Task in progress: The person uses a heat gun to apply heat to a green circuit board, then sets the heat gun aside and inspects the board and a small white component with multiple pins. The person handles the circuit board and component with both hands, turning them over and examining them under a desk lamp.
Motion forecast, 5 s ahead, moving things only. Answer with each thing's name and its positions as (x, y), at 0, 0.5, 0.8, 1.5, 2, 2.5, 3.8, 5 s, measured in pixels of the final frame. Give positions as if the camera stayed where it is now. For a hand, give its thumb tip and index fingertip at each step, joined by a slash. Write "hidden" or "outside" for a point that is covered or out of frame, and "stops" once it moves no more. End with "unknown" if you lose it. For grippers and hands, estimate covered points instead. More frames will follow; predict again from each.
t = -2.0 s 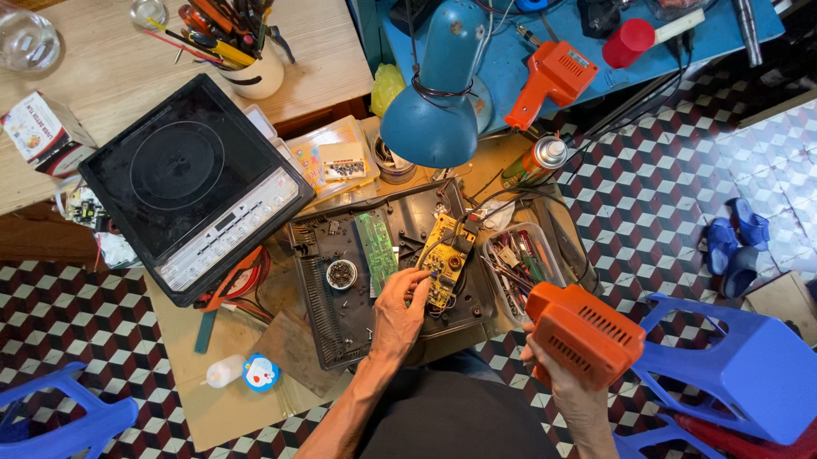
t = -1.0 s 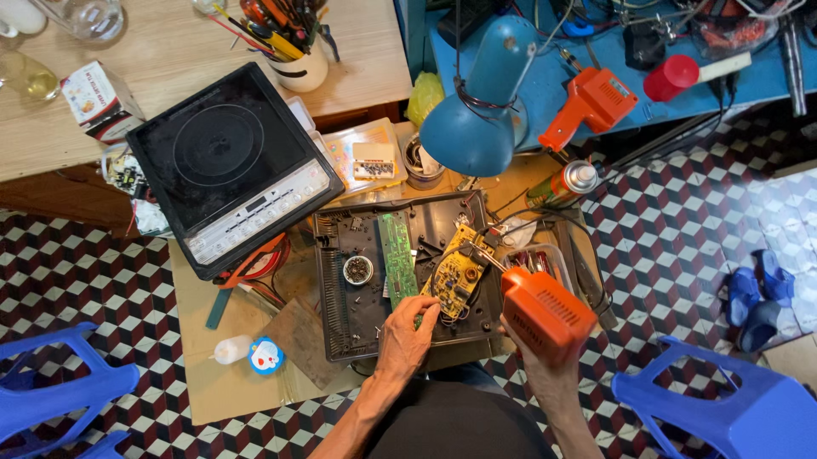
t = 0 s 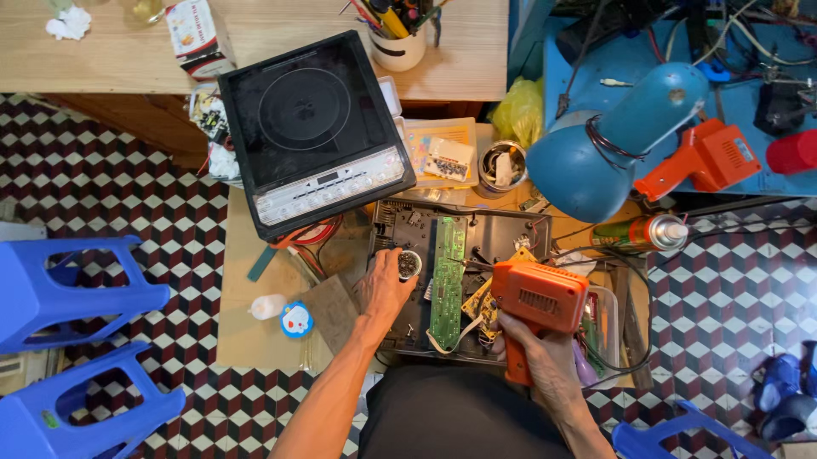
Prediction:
orange soldering gun with plain vented body: (537, 301) (635, 310) (641, 306) (636, 302) (635, 303) (634, 302) (619, 319) (611, 324)
small round white tin of solder and flux: (406, 264) (522, 231) (544, 229) (545, 228) (537, 227) (538, 227) (530, 238) (532, 237)
left hand: (413, 278)/(398, 251) (532, 248)/(518, 209) (551, 248)/(541, 206) (552, 246)/(541, 207) (545, 247)/(532, 208) (543, 247)/(529, 209) (535, 255)/(521, 218) (536, 258)/(523, 220)
right hand: (505, 320)/(505, 307) (589, 314)/(591, 306) (594, 309)/(594, 302) (591, 306)/(591, 299) (591, 308)/(591, 299) (587, 306)/(588, 299) (569, 343)/(562, 322) (572, 337)/(566, 318)

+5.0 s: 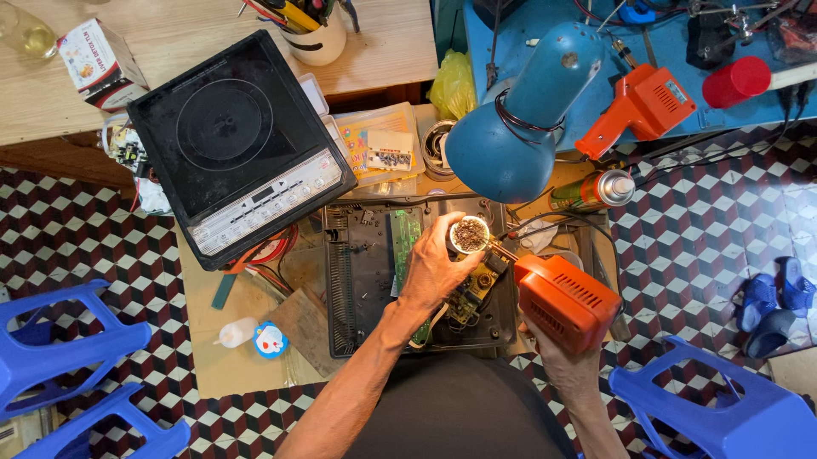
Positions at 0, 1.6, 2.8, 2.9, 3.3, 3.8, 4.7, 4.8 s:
orange soldering gun with plain vented body: (567, 302) (797, 234) (792, 158) (759, 125) (674, 97) (693, 85) stops
orange soldering gun with shiny label: (648, 105) (648, 105) (662, 158) (635, 180) (605, 204) (628, 181) (613, 113) (598, 108)
small round white tin of solder and flux: (468, 235) hidden (368, 260) stops
left hand: (481, 252)/(461, 216) (508, 262)/(499, 234) (646, 192)/(615, 187) (622, 210)/(593, 205) (592, 237)/(568, 216) (612, 213)/(586, 213) (604, 149)/(588, 153) (594, 145)/(578, 151)
right hand: (533, 321)/(523, 304) (755, 232)/(725, 238) (738, 172)/(720, 193) (711, 146)/(697, 168) (650, 117)/(637, 132) (666, 110)/(659, 132) (723, 257)/(745, 260) (706, 268)/(728, 272)

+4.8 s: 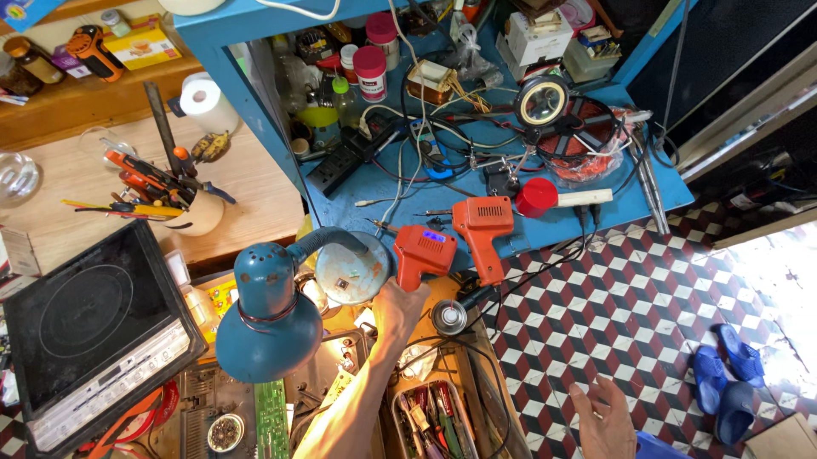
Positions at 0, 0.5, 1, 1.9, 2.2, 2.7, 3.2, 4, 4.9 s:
long green circuit board with brown reverse and ribbon cable: (271, 421) (271, 421) (271, 421) outside (220, 454) outside (208, 441) (125, 441) (107, 427)
left hand: (424, 286)/(416, 290) (417, 320)/(405, 301) outside (277, 396)/(269, 385) (261, 396)/(268, 393) (251, 406)/(265, 409) (278, 380)/(289, 382) (195, 382)/(201, 389) (123, 403)/(139, 382)
right hand: (575, 386)/(606, 383) (532, 399)/(561, 381) outside unknown

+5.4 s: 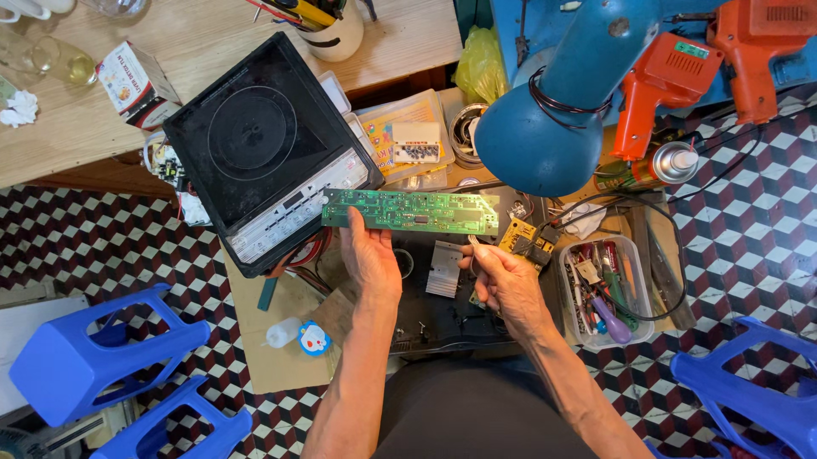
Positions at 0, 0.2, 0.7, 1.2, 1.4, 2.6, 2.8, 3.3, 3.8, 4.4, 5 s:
long green circuit board with brown reverse and ribbon cable: (410, 212) (419, 208) (425, 209) (429, 209) (430, 209) (441, 223) (427, 211) (406, 229) (388, 252) (384, 291) (396, 286)
left hand: (351, 210)/(348, 196) (358, 206)/(358, 191) (365, 205)/(366, 188) (367, 205)/(369, 188) (368, 205)/(370, 188) (394, 199)/(401, 185) (393, 183)/(403, 176) (371, 199)/(380, 190) (348, 226)/(355, 213) (336, 274)/(343, 259) (341, 267)/(351, 259)
right hand: (482, 250)/(463, 253) (487, 249)/(469, 252) (493, 248)/(476, 247) (495, 246)/(479, 243) (496, 248)/(480, 244) (494, 303)/(484, 286) (535, 313)/(523, 297) (530, 316)/(528, 306) (503, 312)/(499, 297) (489, 312)/(484, 294) (495, 320)/(494, 293)

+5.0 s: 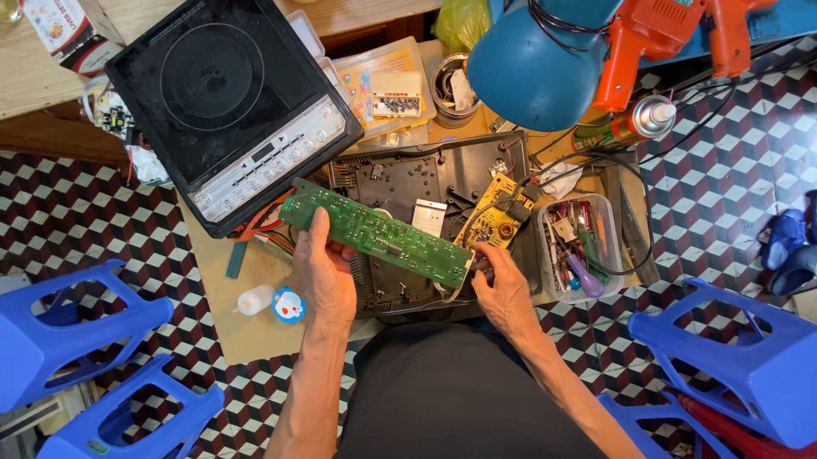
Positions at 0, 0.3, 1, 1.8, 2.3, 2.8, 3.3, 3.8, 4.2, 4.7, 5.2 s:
long green circuit board with brown reverse and ribbon cable: (377, 235) (436, 187) (437, 220) (392, 246) (531, 220) (531, 212) stops
left hand: (318, 214)/(328, 207) (399, 173)/(402, 158) (399, 216)/(401, 200) (353, 245)/(355, 223) (444, 248)/(442, 234) (454, 253)/(460, 240) (459, 253)/(468, 238) (466, 246)/(467, 242) (461, 253)/(476, 244) (466, 249)/(473, 245) (461, 258)/(477, 247)
right hand: (476, 272)/(474, 246) (484, 255)/(482, 242) (470, 268)/(476, 249) (512, 281)/(510, 260) (520, 246)/(517, 241) (507, 232)/(511, 221) (505, 232)/(511, 217) stops

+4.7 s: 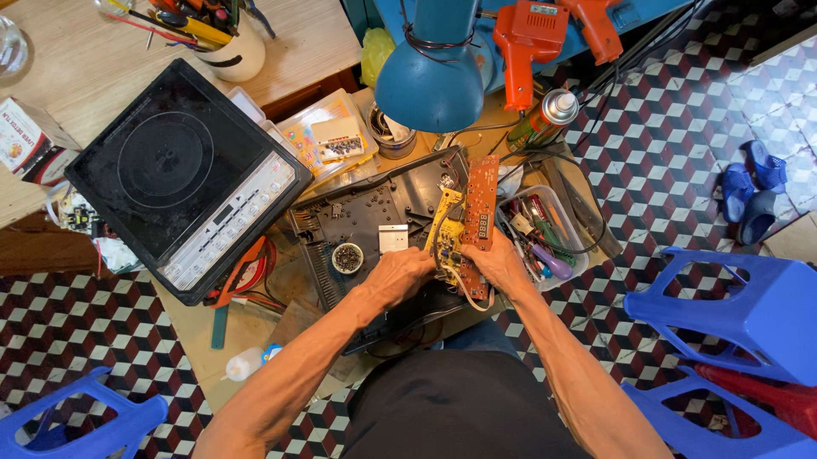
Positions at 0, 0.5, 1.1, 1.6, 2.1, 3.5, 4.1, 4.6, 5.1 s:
long green circuit board with brown reverse and ribbon cable: (479, 224) (477, 224) (476, 225) (476, 225) (477, 224) (338, 309) (298, 299) (359, 257) (427, 223)
yellow circuit board with components: (446, 235) (445, 238) (444, 237) (445, 237) (447, 236) (453, 234) (450, 228) (497, 221) (671, 252)
left hand: (431, 274)/(437, 268) (428, 282)/(438, 268) (427, 282)/(433, 268) (428, 279)/(432, 271) (426, 274)/(432, 267) (348, 279)/(330, 262) (325, 310)/(320, 307) (380, 282)/(349, 262) (435, 249)/(415, 210)
right hand: (462, 246)/(467, 233) (462, 248)/(466, 233) (462, 249)/(466, 233) (463, 249)/(468, 233) (463, 247)/(468, 233) (458, 283)/(461, 270) (459, 233)/(462, 225) (524, 238)/(514, 225) (687, 280)/(678, 261)

